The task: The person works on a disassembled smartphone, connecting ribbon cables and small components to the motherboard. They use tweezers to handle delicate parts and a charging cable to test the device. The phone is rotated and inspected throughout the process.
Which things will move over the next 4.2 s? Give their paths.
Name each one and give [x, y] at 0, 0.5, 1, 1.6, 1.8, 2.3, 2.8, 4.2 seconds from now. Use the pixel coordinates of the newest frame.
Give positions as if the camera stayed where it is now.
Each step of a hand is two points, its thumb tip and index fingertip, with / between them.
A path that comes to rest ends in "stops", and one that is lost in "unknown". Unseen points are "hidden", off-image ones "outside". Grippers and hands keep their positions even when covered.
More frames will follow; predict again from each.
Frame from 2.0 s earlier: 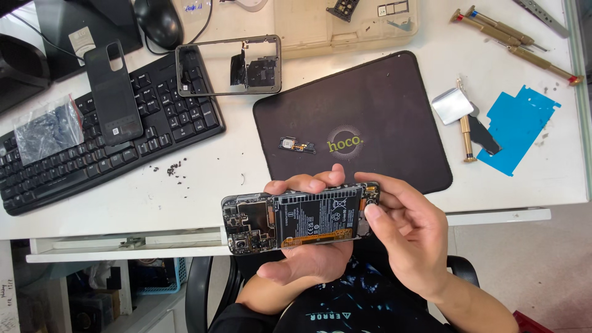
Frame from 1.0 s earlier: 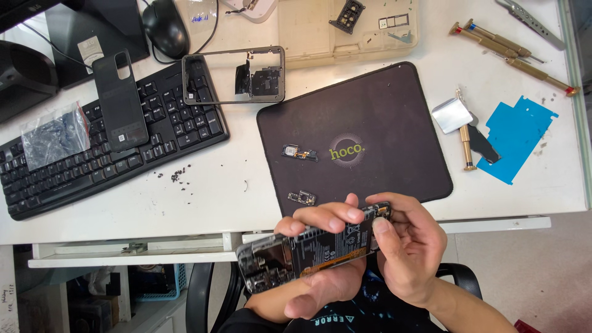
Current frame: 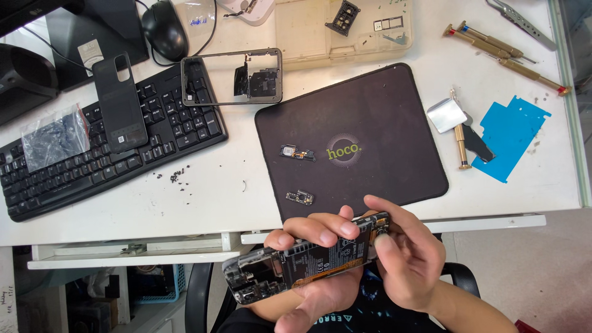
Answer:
opened smartphone with exposed battery: [307, 258] [297, 227] [305, 227] [307, 232] [304, 230] [307, 240] [314, 232] [308, 238]
left hand: outside/[285, 234] [228, 264]/[278, 179] [243, 241]/[294, 177] [242, 255]/[302, 181] [239, 261]/[299, 181] [236, 289]/[295, 194] [239, 252]/[310, 178] [242, 287]/[291, 210]
right hand: [383, 236]/[376, 199] [368, 267]/[381, 221] [365, 233]/[371, 221] [368, 241]/[377, 229] [367, 244]/[376, 236] [371, 252]/[367, 264] [366, 253]/[368, 257] [372, 253]/[367, 227]

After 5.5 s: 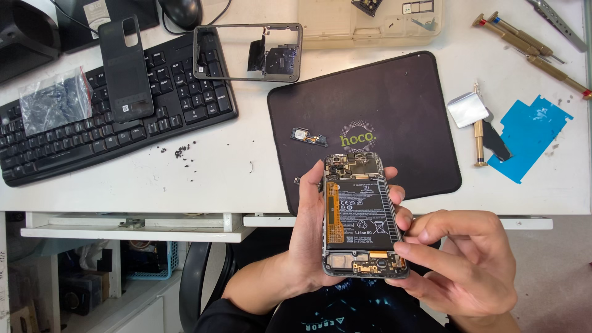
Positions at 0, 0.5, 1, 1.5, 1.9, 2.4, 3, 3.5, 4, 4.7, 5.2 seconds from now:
opened smartphone with exposed battery: [362, 216] [364, 216] [364, 214] [366, 208] [365, 207] [334, 196] [352, 220] [350, 215] [345, 196] [338, 200] [313, 240]
left hand: [322, 159]/[395, 170] [332, 162]/[403, 174] [330, 163]/[400, 174] [319, 160]/[385, 170] [318, 162]/[381, 169] [273, 164]/[364, 149] [288, 198]/[380, 177] [297, 196]/[370, 173] [336, 218]/[360, 162] [328, 213]/[320, 141] [266, 231]/[313, 175]
right hand: [388, 273]/[404, 243] [383, 274]/[396, 244] [384, 262]/[395, 243] [397, 250]/[402, 234] [394, 257]/[399, 235] [378, 257]/[387, 229] [391, 210]/[383, 197] [379, 199]/[372, 182] [348, 250]/[373, 163] [357, 269]/[370, 174] [357, 283]/[370, 257]

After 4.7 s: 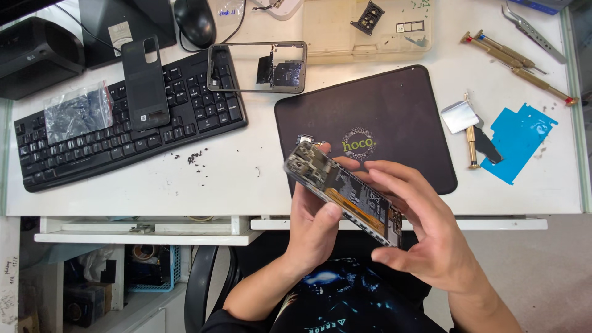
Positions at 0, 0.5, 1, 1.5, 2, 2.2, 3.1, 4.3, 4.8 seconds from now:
opened smartphone with exposed battery: [344, 194] [321, 233] [233, 329] outside outside outside outside [212, 292] [212, 312]
black charging cable: hidden hidden hidden hidden hidden hidden hidden [385, 229] [448, 271]
left hand: [336, 204]/[326, 146] [279, 223]/[320, 176] outside/[223, 286] outside outside outside outside/[141, 301] [167, 322]/[203, 233] outside/[194, 246]
right hand: [364, 256]/[372, 170] [364, 273]/[375, 246] [399, 292]/[402, 278] [426, 307]/[430, 291] [359, 277]/[360, 261] [324, 244]/[325, 231] [305, 151]/[313, 141] [399, 250]/[405, 241] [468, 314]/[472, 302]

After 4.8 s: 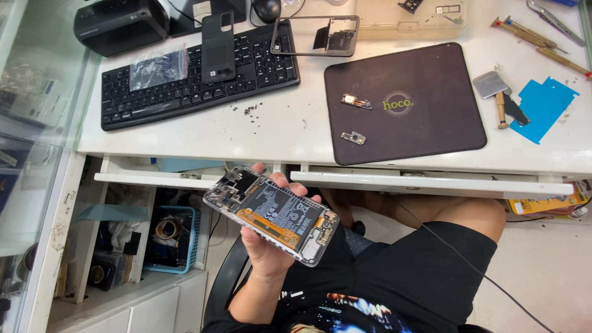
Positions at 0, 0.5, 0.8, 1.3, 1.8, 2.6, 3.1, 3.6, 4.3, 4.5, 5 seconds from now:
opened smartphone with exposed battery: [272, 215] [295, 198] [324, 209] [325, 221] [331, 223] [339, 229] [349, 211] [392, 176] [416, 140] [419, 138] [425, 100]
black charging cable: [472, 266] [507, 254] [476, 255] [395, 260] [398, 260] [400, 266] [416, 237] [421, 226] [427, 213] [430, 211] [411, 207]
left hand: [245, 230]/[260, 165] [265, 212]/[280, 155] [292, 226]/[302, 151] [301, 255]/[295, 161] [311, 260]/[299, 167] [326, 270]/[310, 185] [344, 234]/[329, 166] [406, 178]/[362, 130] [393, 148]/[388, 112] [396, 147]/[390, 112] [401, 114]/[395, 80]
right hand: [494, 308]/[497, 299] [502, 321]/[504, 305] [447, 284]/[443, 253] [399, 264]/[407, 245] [402, 265]/[411, 247] [402, 272]/[409, 254] [401, 271]/[417, 226] [403, 212]/[412, 189] [430, 181]/[428, 162] [428, 177]/[431, 155] [411, 145]/[460, 86]

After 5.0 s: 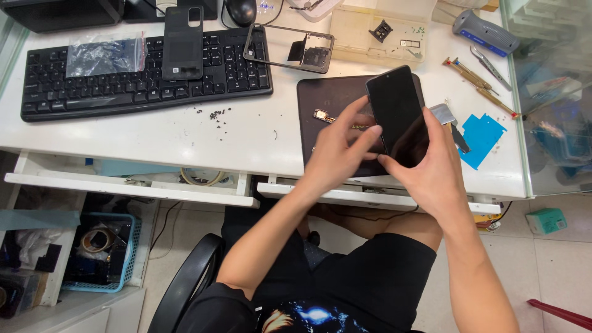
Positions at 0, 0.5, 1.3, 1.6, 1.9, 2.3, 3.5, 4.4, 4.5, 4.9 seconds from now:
opened smartphone with exposed battery: [399, 117] [388, 114] [383, 122] stops
small charging port circuit board: [323, 150] [329, 152] [338, 162] [341, 167] [353, 196] [359, 224] [367, 247] [367, 250] [367, 248] [362, 225]
black charging cable: [384, 218] [413, 208] hidden hidden hidden [418, 184] stops
left hand: [376, 129]/[371, 96] [329, 166]/[328, 144] [338, 168]/[336, 161] [340, 174]/[342, 167] [344, 206]/[346, 192] [350, 233]/[353, 217] [360, 249]/[359, 237] [357, 248]/[357, 236] [357, 246]/[357, 234] [359, 228]/[357, 213]
right hand: [382, 159]/[426, 107] [379, 153]/[416, 107] [378, 155]/[421, 106] [381, 158]/[419, 114] [381, 201]/[389, 167] [372, 234]/[379, 206] [376, 247]/[383, 226] [376, 252]/[382, 228] [375, 249]/[384, 225] [372, 229]/[378, 206]

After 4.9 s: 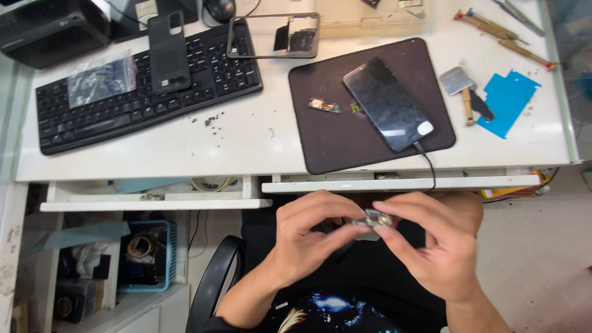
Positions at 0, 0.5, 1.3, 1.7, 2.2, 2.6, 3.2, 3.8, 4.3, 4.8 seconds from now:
opened smartphone with exposed battery: [388, 105] [388, 105] [388, 105] [388, 105] [388, 105] [388, 105] [388, 105] [386, 104] [419, 105] [425, 112]
small charging port circuit board: [374, 219] [350, 161] [343, 145] [344, 147] [344, 146] [346, 145] [348, 151] [350, 151] [348, 152] [358, 148]
black charging cable: [431, 168] [431, 168] [431, 168] [431, 168] [431, 168] [431, 168] [431, 168] [445, 178] [458, 187] [449, 210]
curved metal tweezers: [521, 17] [521, 17] [521, 17] [521, 17] [511, 9] [457, 130] [362, 171] [413, 104] hidden hidden
left hand: [363, 228]/[360, 213] [343, 165]/[340, 156] [334, 149]/[331, 140] [332, 152]/[331, 142] [335, 154]/[334, 144] [337, 156]/[335, 144] [336, 161]/[336, 148] [340, 161]/[339, 149] [341, 163]/[338, 153] [354, 171]/[351, 145]
right hand: [380, 227]/[383, 202] [450, 146]/[457, 128] [538, 48]/[544, 36] [525, 25]/[530, 22] [522, 17]/[523, 9] [470, 131]/[456, 108] [376, 174]/[367, 154] [378, 150]/[419, 92] [426, 116]/[421, 101] [472, 119]/[418, 117]

